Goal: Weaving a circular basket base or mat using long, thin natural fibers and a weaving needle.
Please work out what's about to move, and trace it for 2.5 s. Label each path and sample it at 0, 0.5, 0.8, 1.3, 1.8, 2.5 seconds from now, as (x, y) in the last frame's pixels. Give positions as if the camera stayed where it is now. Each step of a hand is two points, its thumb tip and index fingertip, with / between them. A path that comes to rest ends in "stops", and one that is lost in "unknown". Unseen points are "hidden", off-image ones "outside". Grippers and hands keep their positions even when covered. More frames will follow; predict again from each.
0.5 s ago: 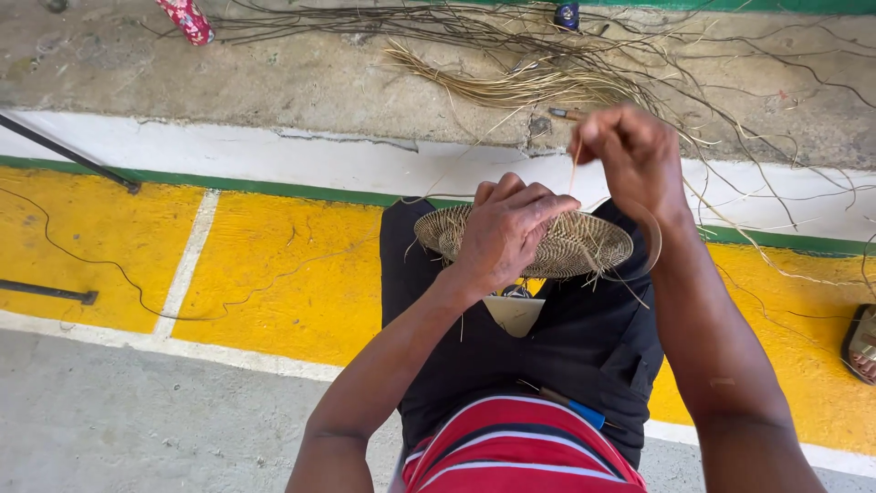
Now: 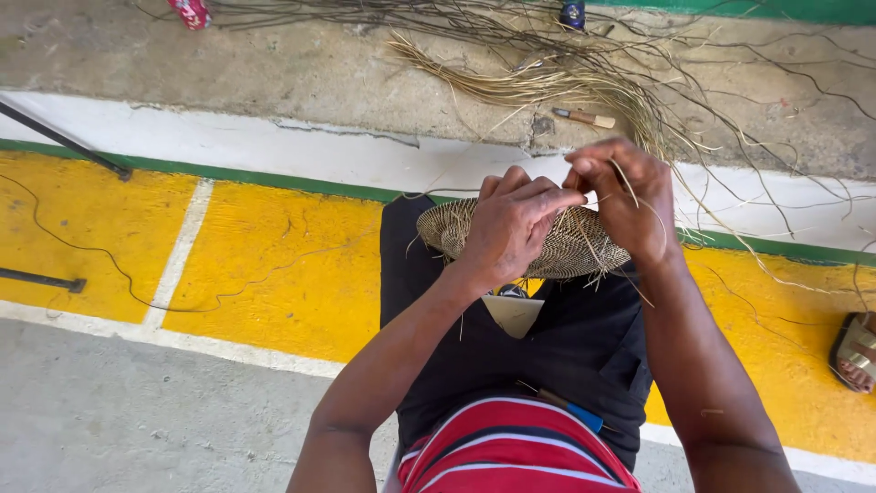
thin tan weaving fiber strand: (630, 189) (609, 213) (602, 217) (583, 151) stops
left hand: (562, 217)/(585, 202) (558, 208)/(580, 197) (560, 214)/(581, 201) (558, 217)/(582, 204) (560, 200)/(570, 195) (574, 190)/(563, 198)
right hand: (588, 152)/(578, 158) (586, 171)/(579, 160) (584, 180)/(580, 175) outside unknown

